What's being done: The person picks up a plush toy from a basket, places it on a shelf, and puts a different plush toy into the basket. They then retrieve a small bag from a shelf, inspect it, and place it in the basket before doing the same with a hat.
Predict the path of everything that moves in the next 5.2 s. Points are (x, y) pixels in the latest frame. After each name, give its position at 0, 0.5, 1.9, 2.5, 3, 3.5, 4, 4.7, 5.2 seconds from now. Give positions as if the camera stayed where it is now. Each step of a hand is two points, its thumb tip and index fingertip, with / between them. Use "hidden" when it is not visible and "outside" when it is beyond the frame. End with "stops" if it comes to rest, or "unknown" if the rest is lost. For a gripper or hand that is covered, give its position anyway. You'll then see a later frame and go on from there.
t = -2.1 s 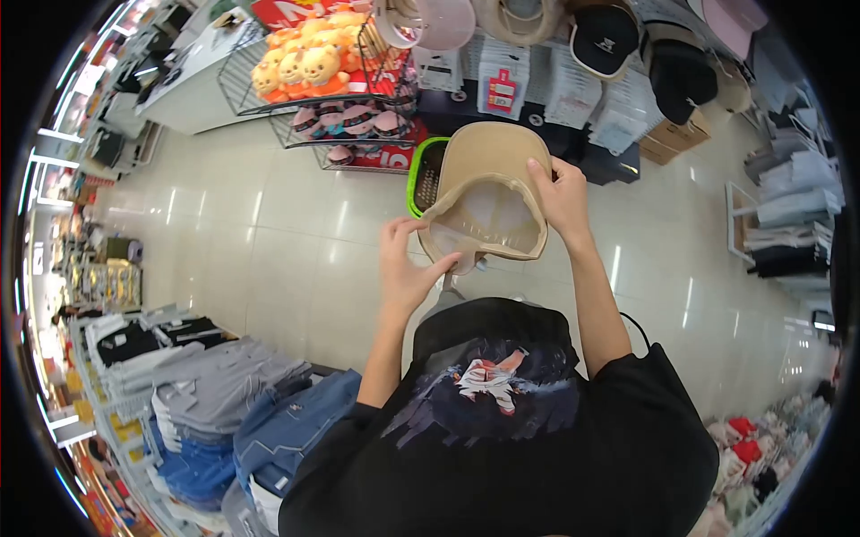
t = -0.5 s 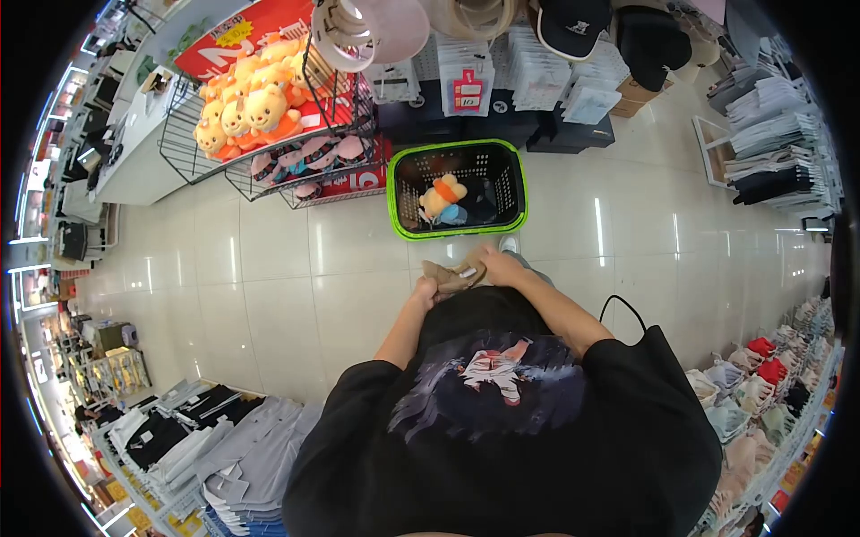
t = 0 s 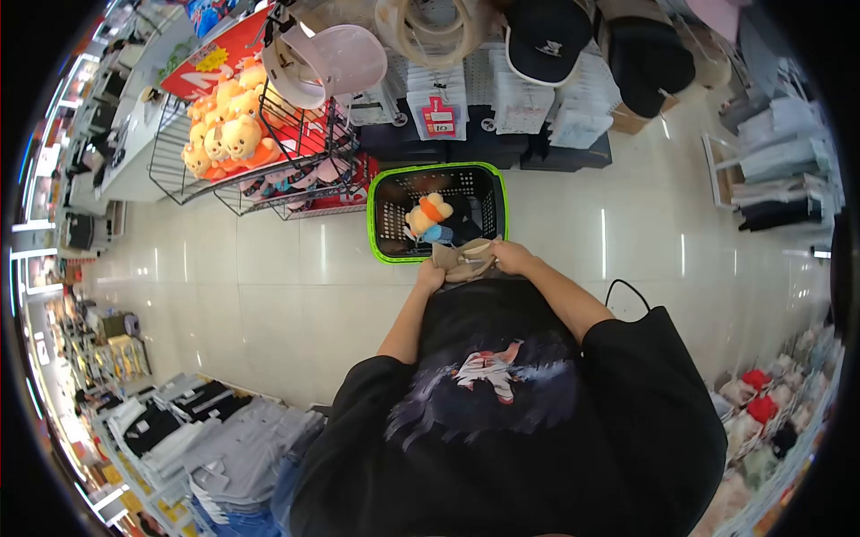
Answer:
tan baseball cap: (465, 259) (449, 259) (474, 244) (476, 242) (465, 233) stops
left hand: (439, 271)/(441, 265) (429, 271)/(428, 260) (454, 242)/(451, 243) (459, 242)/(459, 245) (470, 262)/(470, 264) (484, 334)/(484, 333) (473, 332)/(477, 336) (565, 295)/(565, 301) (590, 279)/(585, 278)
right hand: (499, 266)/(492, 259) (479, 250)/(474, 244) (486, 236)/(485, 233) (484, 237)/(482, 234) (485, 253)/(486, 250) (489, 335)/(490, 330) (475, 339)/(478, 339) (569, 303)/(573, 306) (589, 281)/(589, 283)

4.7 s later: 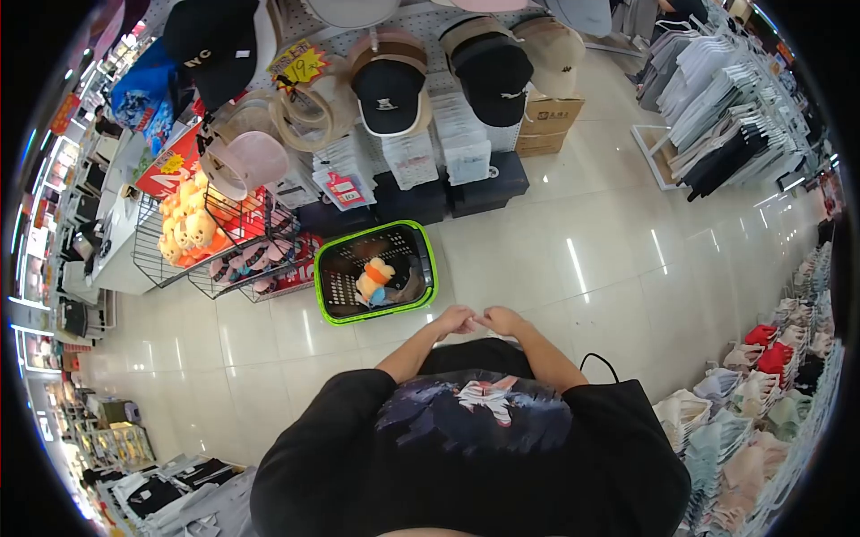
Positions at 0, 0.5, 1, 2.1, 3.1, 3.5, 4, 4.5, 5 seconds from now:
left hand: (472, 312)/(475, 318) (496, 292)/(493, 293) (466, 191)/(465, 191) (452, 153)/(450, 151) (454, 144)/(455, 146) (448, 136)/(449, 136) (445, 141)/(447, 138) (447, 150)/(451, 148) (461, 151)/(460, 150)
right hand: (477, 318)/(487, 321) (496, 294)/(501, 297) (487, 195)/(492, 192) (478, 147)/(481, 145) (479, 142)/(483, 141) (473, 134)/(476, 133) (476, 137)/(477, 135) (477, 145)/(474, 135) (479, 153)/(478, 146)

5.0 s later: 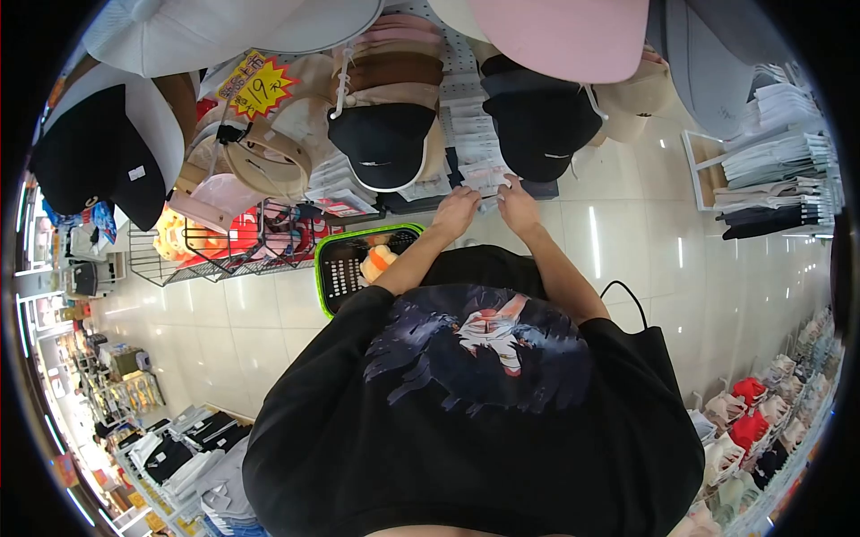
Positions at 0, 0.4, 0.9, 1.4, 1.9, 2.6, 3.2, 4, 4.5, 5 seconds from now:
light blue plastic pouch: (488, 191) (479, 219) (507, 320) (482, 479) (310, 509) (272, 531) outside outside (286, 532) (304, 499)
left hand: (477, 203)/(477, 199) (470, 226)/(464, 216) (499, 360)/(496, 347) (466, 496)/(469, 473) (305, 513)/(289, 493) outside/(256, 529) outside outside/(269, 535) outside/(288, 526) (283, 494)/(286, 472)
right hand: (502, 200)/(502, 191) (498, 216)/(501, 210) (567, 321)/(592, 283) (517, 487)/(512, 451) (319, 510)/(314, 495) (294, 533)/(282, 530) outside outside outside (334, 527)/(325, 476)

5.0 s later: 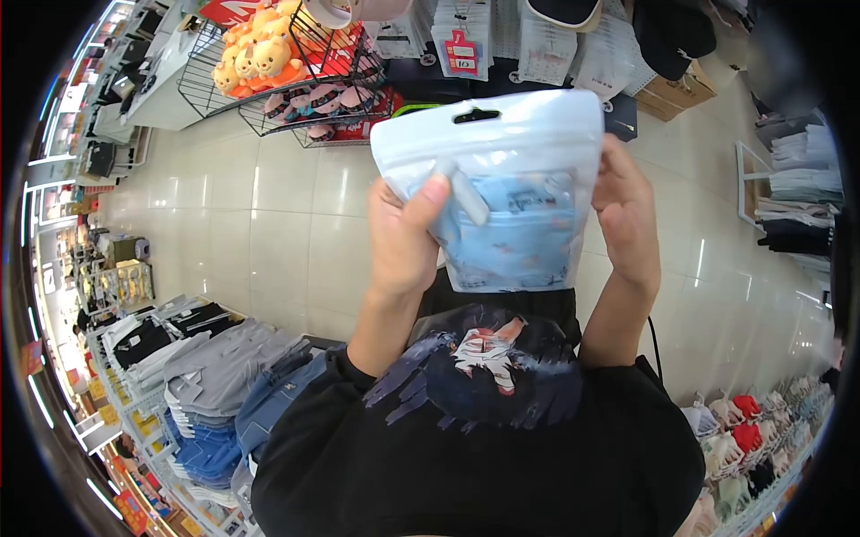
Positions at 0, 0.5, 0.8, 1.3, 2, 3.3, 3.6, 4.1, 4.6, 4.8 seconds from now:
light blue plastic pouch: (500, 192) (467, 166) (461, 158) (460, 146) (465, 221) (475, 213) (475, 210) (443, 161) stops
left hand: (446, 179)/(458, 152) (471, 107)/(466, 91) (479, 98)/(450, 77) (369, 53)/(377, 49) (437, 209)/(438, 202) (450, 191)/(450, 188) (447, 182)/(450, 179) (454, 206)/(456, 206) (436, 218)/(438, 217) (388, 215)/(392, 214)
right hand: (604, 216)/(568, 138) (587, 192)/(565, 161) (575, 161)/(555, 138) (481, 127)/(477, 110) (458, 204)/(458, 204) (483, 189)/(486, 190) (483, 183)/(483, 182) (474, 199)/(474, 203) (489, 234)/(490, 237) (497, 225)/(497, 229)

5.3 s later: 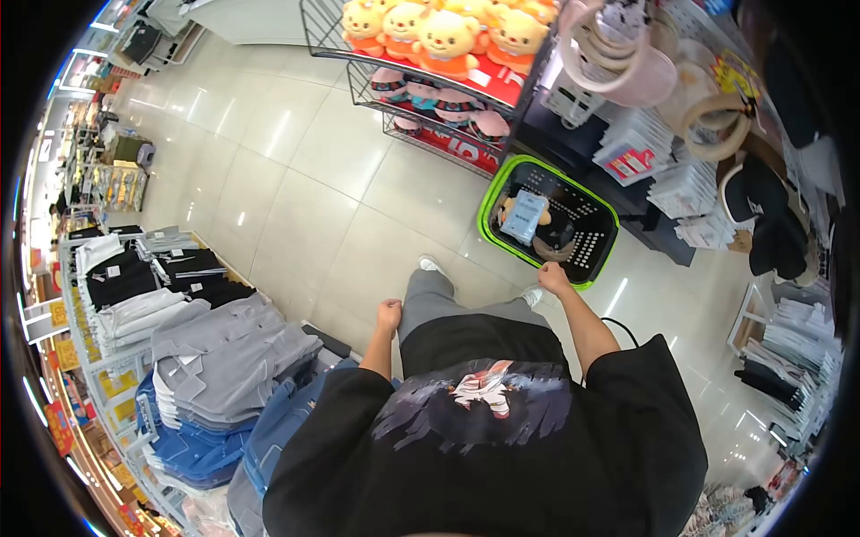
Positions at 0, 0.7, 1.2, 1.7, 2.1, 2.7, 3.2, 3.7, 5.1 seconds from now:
yellow plush bear in orange outfit: (447, 43) (447, 43) (447, 43) (447, 43) (447, 43) (447, 43) (447, 43) (447, 43) (451, 63)
left hand: (399, 300)/(401, 299) (372, 241)/(376, 242) (361, 256)/(365, 257) (394, 234)/(394, 236) (442, 199)/(442, 201) (399, 182)/(398, 185) (385, 169)/(386, 173) (392, 151)/(392, 154) (409, 55)/(427, 45)
right hand: (539, 272)/(539, 275) (489, 271)/(491, 275) (472, 240)/(479, 242) (486, 214)/(487, 217) (519, 258)/(517, 264) (480, 246)/(477, 249) (480, 196)/(479, 203) (458, 127)/(458, 135) (463, 42)/(486, 40)

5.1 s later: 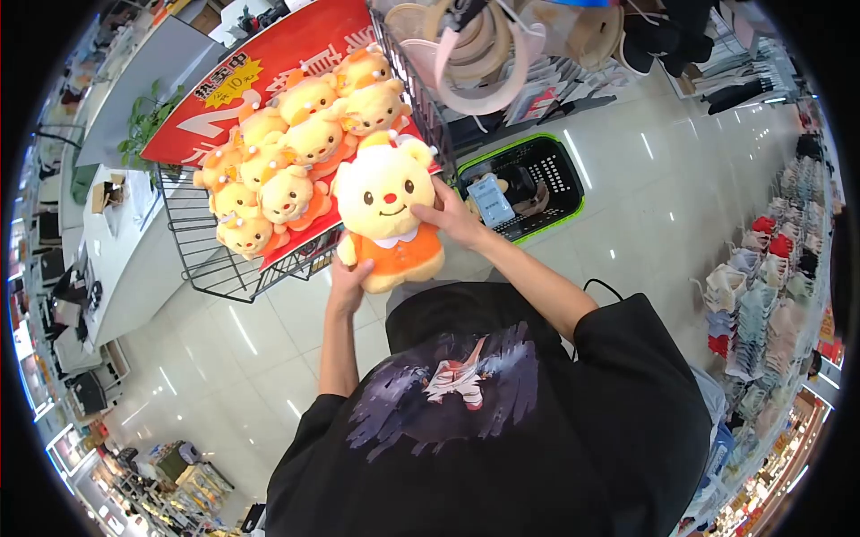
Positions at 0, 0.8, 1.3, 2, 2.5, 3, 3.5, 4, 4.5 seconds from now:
yellow plush bear in orange outfit: (388, 212) (519, 247) (522, 258) (530, 239) (517, 222) (504, 188) stops
left hand: (375, 259)/(360, 224) (556, 284)/(546, 264) (541, 255)/(530, 254) (558, 220)/(546, 224) (556, 205)/(540, 203) (579, 249)/(575, 251) (569, 283)/(568, 285) (660, 182)/(656, 181) (602, 203)/(598, 208)
right hand: (412, 210)/(407, 176) (573, 270)/(561, 257) (556, 255)/(556, 260) (564, 221)/(564, 224) (562, 202)/(560, 200) (604, 239)/(605, 242) (645, 240)/(643, 241) (668, 216)/(666, 219) (665, 190)/(664, 194)

